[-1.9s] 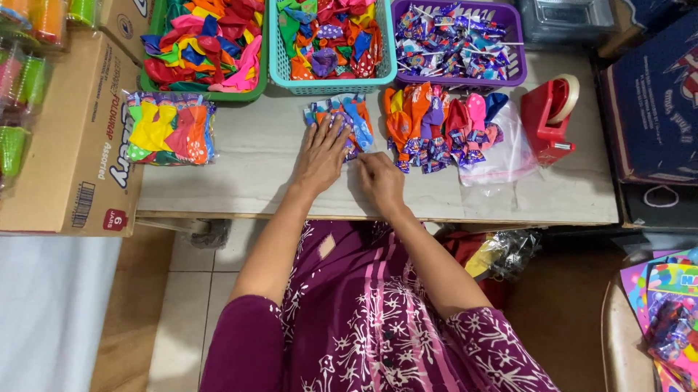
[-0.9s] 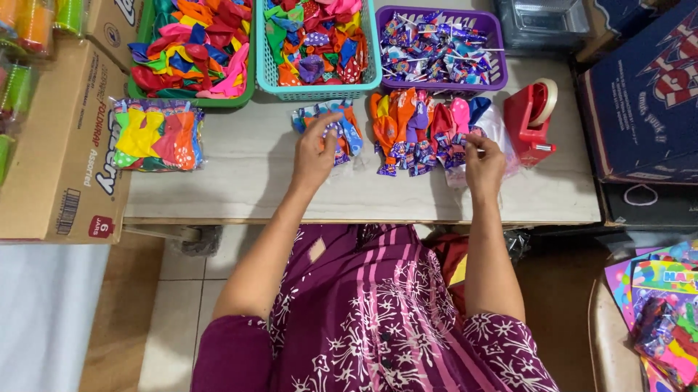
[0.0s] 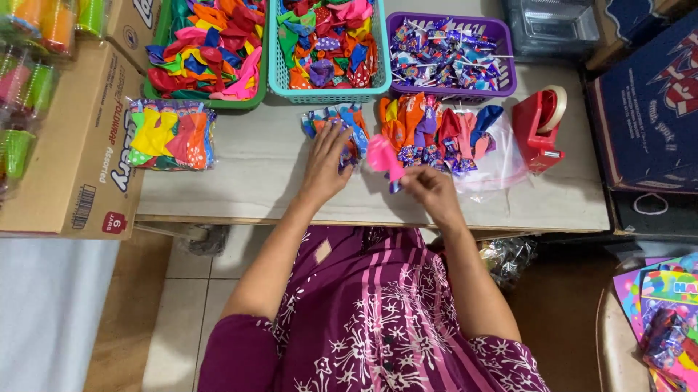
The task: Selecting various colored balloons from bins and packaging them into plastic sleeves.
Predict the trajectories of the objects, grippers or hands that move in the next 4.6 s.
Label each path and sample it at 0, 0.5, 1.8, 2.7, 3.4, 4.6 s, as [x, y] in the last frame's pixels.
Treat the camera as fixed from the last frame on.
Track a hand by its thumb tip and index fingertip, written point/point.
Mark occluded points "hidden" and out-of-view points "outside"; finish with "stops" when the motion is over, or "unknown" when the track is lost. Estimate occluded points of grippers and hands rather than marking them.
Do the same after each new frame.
pink polka-dot balloon: [383, 157] [354, 157] [353, 141] [349, 136] stops
red balloon: [449, 125] [449, 125] [449, 125] [449, 125] [449, 126] [373, 166]
left hand: [349, 165]/[352, 130] [348, 138]/[349, 133] [365, 158]/[362, 132] [359, 157]/[356, 126] [313, 130]/[322, 117] [348, 166]/[342, 133]
right hand: [402, 180]/[404, 173] [371, 172]/[372, 170] [364, 165]/[376, 149] [410, 155]/[416, 151] [431, 153]/[441, 146] [408, 190]/[408, 186]

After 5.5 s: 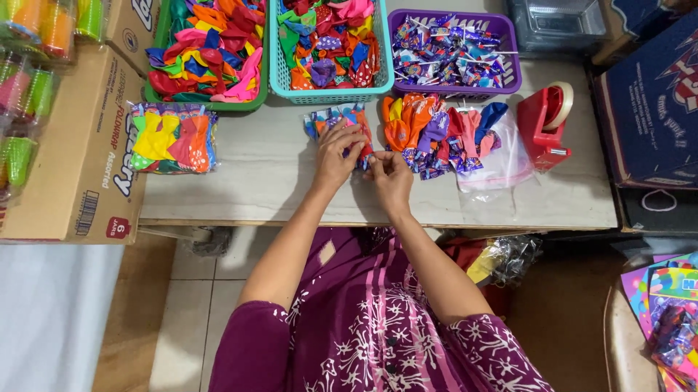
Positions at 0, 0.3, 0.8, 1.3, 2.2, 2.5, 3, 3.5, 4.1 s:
red balloon: [364, 150] [364, 134] stops
left hand: [364, 143]/[366, 139] [365, 146]/[368, 142] [367, 144]/[367, 141] [364, 167]/[368, 130] [355, 164]/[353, 133] [357, 169]/[353, 131] [359, 167]/[356, 132] [350, 167]/[339, 138] [329, 179]/[332, 181]
right hand: [374, 158]/[376, 156] [371, 149]/[376, 149] [369, 146]/[378, 141] [370, 169]/[381, 151] [363, 153]/[371, 139] [368, 165]/[373, 144] [364, 158]/[365, 153] [386, 167]/[383, 165] [380, 165]/[374, 167]

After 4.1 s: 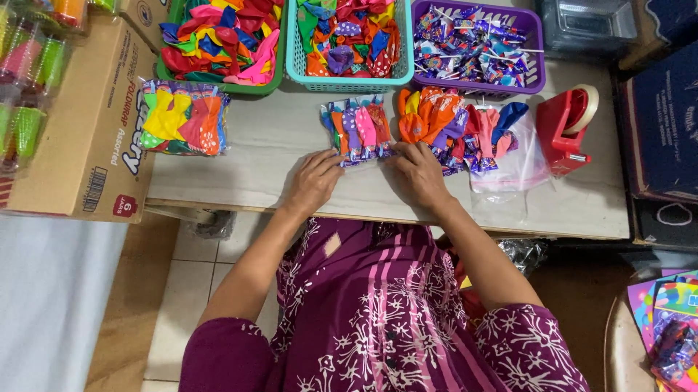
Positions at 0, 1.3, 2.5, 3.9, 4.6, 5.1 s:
left hand: [339, 171]/[341, 173] [346, 167]/[343, 165] [351, 168]/[340, 141] [350, 161]/[351, 161] [341, 169]/[343, 172] [340, 172]/[340, 174]
right hand: [391, 161]/[386, 162] [382, 162]/[385, 152] [378, 159]/[383, 149] [378, 159]/[376, 154] [363, 165]/[349, 167] [356, 175]/[352, 169]

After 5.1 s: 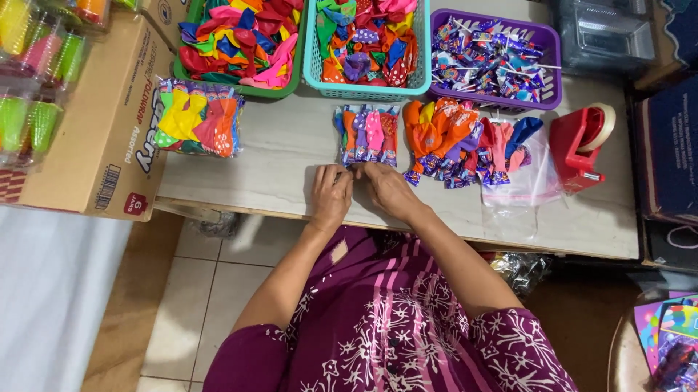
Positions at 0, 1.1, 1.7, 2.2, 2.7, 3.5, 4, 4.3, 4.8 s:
left hand: [350, 178]/[350, 180] [362, 182]/[367, 169] [334, 167]/[342, 171] [344, 157]/[343, 161] [347, 145]/[345, 151] [348, 141]/[346, 146] [348, 143]/[345, 147] [357, 164]/[361, 152] [373, 177]/[380, 153]
right hand: [366, 183]/[361, 176] [401, 180]/[401, 176] [394, 176]/[396, 175] [396, 162]/[395, 160] [401, 154]/[402, 155] [412, 166]/[409, 152] [373, 170]/[366, 152] [374, 169]/[365, 152] [395, 163]/[388, 126]

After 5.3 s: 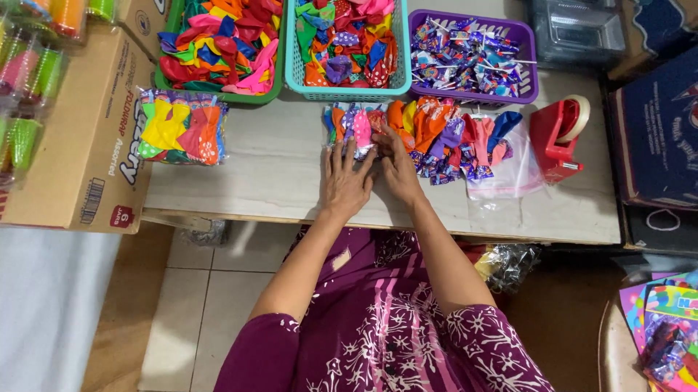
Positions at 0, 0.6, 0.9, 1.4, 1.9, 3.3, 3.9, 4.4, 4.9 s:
clear plastic sleeve of balloons: [354, 131] [357, 129] [357, 129] [354, 149] [356, 153] [355, 152] stops
pink polka-dot balloon: [362, 128] [362, 126] [362, 127] [362, 151] [364, 152] [364, 150] stops
red balloon: [376, 121] [378, 125] [378, 129] [379, 138] [379, 146] [377, 141] stops
left hand: [370, 176]/[376, 150] [375, 175]/[379, 149] [376, 180]/[372, 166] [358, 178]/[356, 164] [358, 168]/[356, 169] [339, 164]/[336, 168] [339, 165]/[338, 169] [374, 190]/[378, 167] [384, 189]/[381, 165]
right hand: [387, 159]/[381, 123] [396, 157]/[395, 136] [373, 128]/[359, 113] [373, 148]/[360, 142] [384, 182]/[391, 156] [389, 161]/[395, 158] [375, 180]/[369, 167] [395, 174]/[385, 153] [431, 170]/[434, 153]

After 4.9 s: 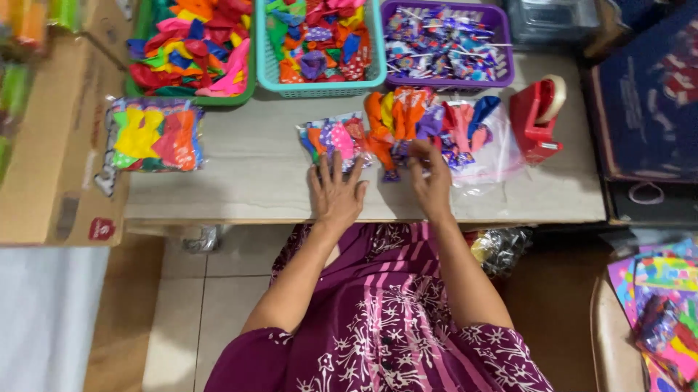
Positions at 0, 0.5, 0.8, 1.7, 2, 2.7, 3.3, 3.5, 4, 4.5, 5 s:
piece of clear tape: hidden hidden hidden [552, 148] [553, 150] [549, 146] [367, 144] [359, 141] [356, 139] hidden hidden
right hand: [411, 159]/[412, 142] [569, 149]/[574, 140] [550, 139]/[557, 131] [559, 149]/[571, 141] [555, 152]/[567, 148] [556, 144]/[570, 134] [375, 146]/[375, 144] [371, 134]/[372, 145] [366, 131]/[359, 135] [377, 157]/[363, 139] [370, 164]/[361, 137]

